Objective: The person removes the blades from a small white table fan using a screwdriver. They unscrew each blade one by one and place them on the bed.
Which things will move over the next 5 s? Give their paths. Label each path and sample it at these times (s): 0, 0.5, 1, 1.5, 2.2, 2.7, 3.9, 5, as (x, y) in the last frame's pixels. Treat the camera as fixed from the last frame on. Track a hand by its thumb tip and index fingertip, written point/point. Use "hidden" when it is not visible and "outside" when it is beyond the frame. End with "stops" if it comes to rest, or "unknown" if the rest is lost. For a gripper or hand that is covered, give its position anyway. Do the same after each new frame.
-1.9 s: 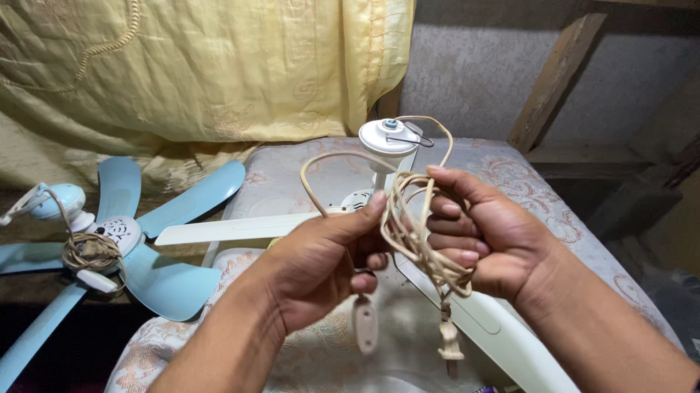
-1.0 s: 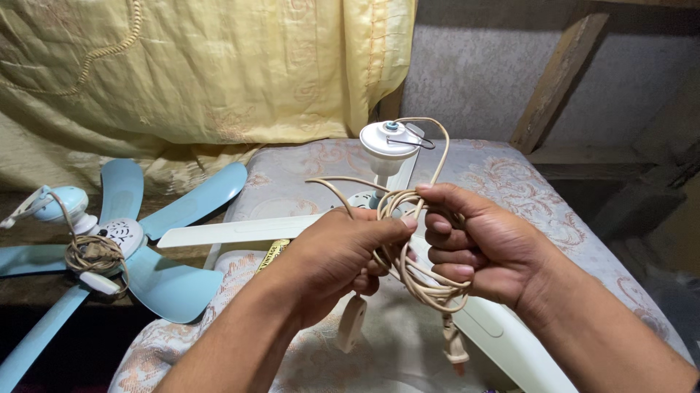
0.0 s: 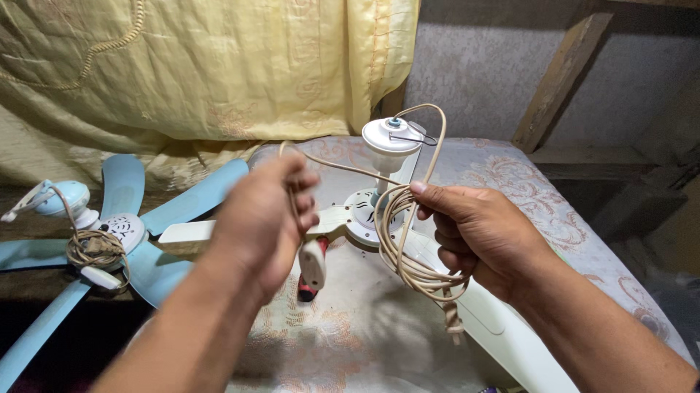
coiled beige power cord with plug and switch: (418, 242) (408, 269) (416, 240) (416, 216) (439, 205) (447, 204) (424, 208) (362, 186)
left hand: (299, 149)/(304, 162) (329, 113)/(361, 115) (406, 204)/(405, 200) (365, 180)/(409, 238) (280, 236)/(280, 251) (275, 219)/(283, 238) (404, 197)/(411, 203) (308, 149)/(321, 166)
right hand: (421, 182)/(423, 213) (407, 194)/(413, 220) (425, 177)/(436, 203) (429, 165)/(448, 190) (461, 145)/(490, 171) (473, 150)/(491, 177) (455, 147)/(416, 167) (451, 160)/(440, 222)

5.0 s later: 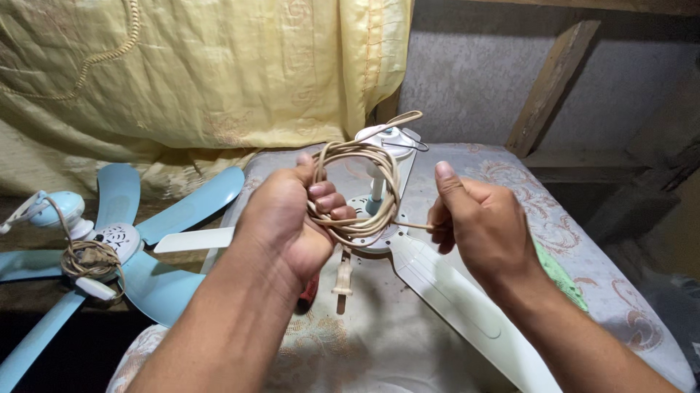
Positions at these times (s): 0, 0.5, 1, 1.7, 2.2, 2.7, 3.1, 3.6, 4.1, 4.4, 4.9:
coiled beige power cord with plug and switch: (355, 192) (357, 190) (364, 184) (364, 205) (364, 197) (363, 212) (378, 212) (376, 215) (400, 230) (396, 254) (398, 264)
left hand: (302, 156)/(315, 173) (320, 146)/(315, 161) (301, 130)/(319, 156) (322, 158)/(327, 179) (312, 156)/(320, 176) (331, 146)/(336, 179) (374, 158)/(372, 182) (362, 187)/(364, 185) (366, 186)/(389, 204) (370, 185)/(387, 205) (378, 188)/(387, 207)
right hand: (443, 166)/(433, 227) (427, 180)/(431, 210) (452, 194)/(462, 221) (456, 195)/(443, 208) (489, 145)/(452, 165) (395, 228)/(399, 236) (391, 235)/(431, 256) (387, 201)/(405, 219) (402, 200)/(394, 201) (399, 210)/(394, 222) (402, 179)/(393, 227)

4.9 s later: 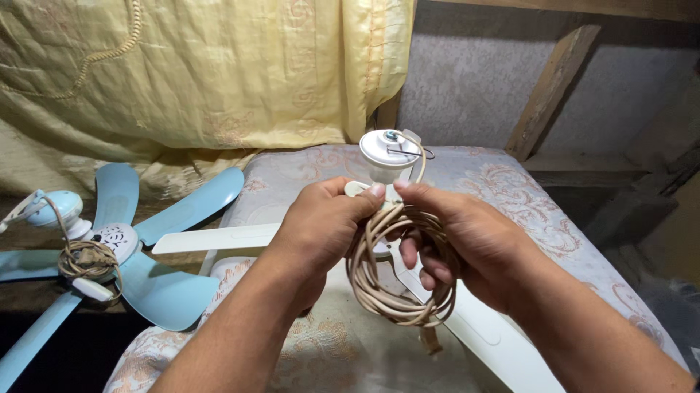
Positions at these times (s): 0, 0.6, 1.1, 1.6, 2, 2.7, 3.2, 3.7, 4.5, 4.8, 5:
coiled beige power cord with plug and switch: (400, 264) (393, 271) (397, 249) (416, 232) (410, 239) (412, 270) (425, 257) (434, 263) (430, 259) (431, 263) (426, 274)
left hand: (380, 188)/(389, 208) (355, 179)/(352, 209) (346, 155)/(343, 176) (387, 200)/(393, 210) (330, 183)/(337, 207) (351, 195)/(347, 219) (395, 223)/(392, 237) (396, 220)/(391, 239) (404, 234)/(384, 240) (405, 236)/(390, 235) (404, 238)/(392, 229)
right hand: (405, 179)/(396, 227) (407, 212)/(392, 246) (405, 197)/(401, 232) (413, 195)/(399, 208) (415, 201)/(401, 218) (410, 231)/(405, 248) (410, 210)/(405, 238) (411, 223)/(413, 240) (419, 202)/(417, 236) (417, 198)/(410, 225) (405, 198)/(396, 225)

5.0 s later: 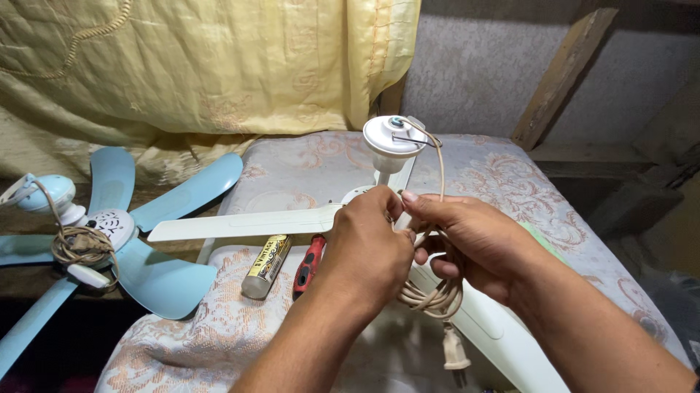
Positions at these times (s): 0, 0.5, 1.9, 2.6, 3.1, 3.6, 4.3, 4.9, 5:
coiled beige power cord with plug and switch: (429, 267) (417, 272) (400, 247) (400, 259) (397, 251) (397, 258) (361, 274) (371, 280) (371, 280)
left hand: (406, 230)/(394, 222) (407, 217)/(391, 219) (372, 201)/(367, 220) (398, 188)/(391, 213) (363, 164)/(369, 195) (376, 194)/(400, 206) (363, 244)/(361, 257) (296, 265)/(286, 263) (281, 272)/(280, 279)
right hand: (407, 189)/(397, 218) (413, 196)/(396, 221) (408, 182)/(390, 194) (416, 183)/(398, 209) (396, 189)/(390, 198) (402, 160)/(382, 200) (416, 193)/(401, 222) (418, 308)/(427, 258) (425, 303)/(428, 263)

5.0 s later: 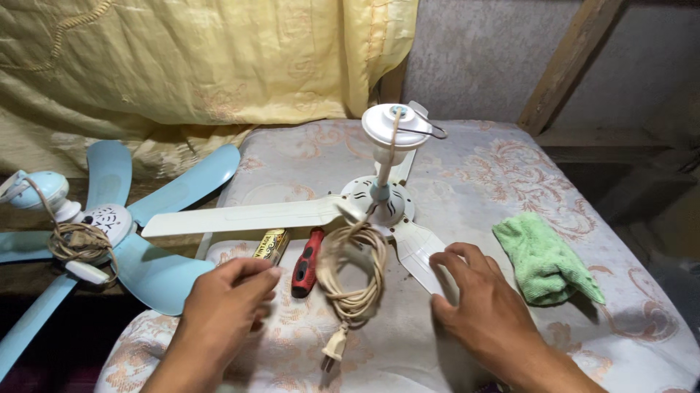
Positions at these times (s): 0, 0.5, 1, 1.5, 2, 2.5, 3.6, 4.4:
white three-blade fan: (376, 203) (380, 202) (382, 203) (381, 209) (388, 211) (397, 223) (410, 220) (402, 222)
red and black screwdriver: (306, 263) (306, 263) (320, 256) (240, 252) hidden hidden (493, 175) (465, 162)
left hand: (280, 266)/(280, 273) (314, 276)/(282, 249) (326, 282)/(302, 283) (240, 222)/(260, 235) (366, 194)/(369, 213) (358, 180)/(346, 178) (422, 169)/(408, 174) (439, 171)/(416, 164)
right hand: (429, 297)/(433, 256) (423, 289)/(439, 246) (421, 287)/(436, 242) (421, 286)/(436, 243) (415, 288)/(430, 247) (433, 304)/(436, 274) (440, 275)/(449, 266) (413, 274)/(413, 243)

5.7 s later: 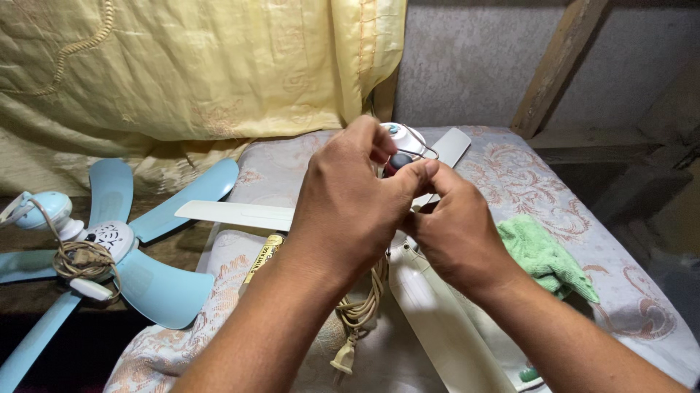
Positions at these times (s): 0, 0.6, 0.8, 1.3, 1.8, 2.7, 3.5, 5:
red and black screwdriver: (399, 167) (394, 166) (384, 160) (395, 163) (404, 164) (414, 167) (404, 160) (405, 169)
left hand: (428, 161)/(389, 160) (419, 163)/(410, 161) (399, 143)/(404, 127) (413, 156)/(410, 140) (425, 163)/(410, 146) (424, 171)/(400, 160) (417, 160)/(413, 140) (439, 178)/(409, 153)
right hand: (384, 205)/(395, 181) (383, 204)/(394, 180) (385, 201)/(386, 163) (389, 204)/(393, 166) (393, 204)/(392, 180) (400, 206)/(400, 185) (395, 198)/(394, 174) (395, 202)/(393, 184)

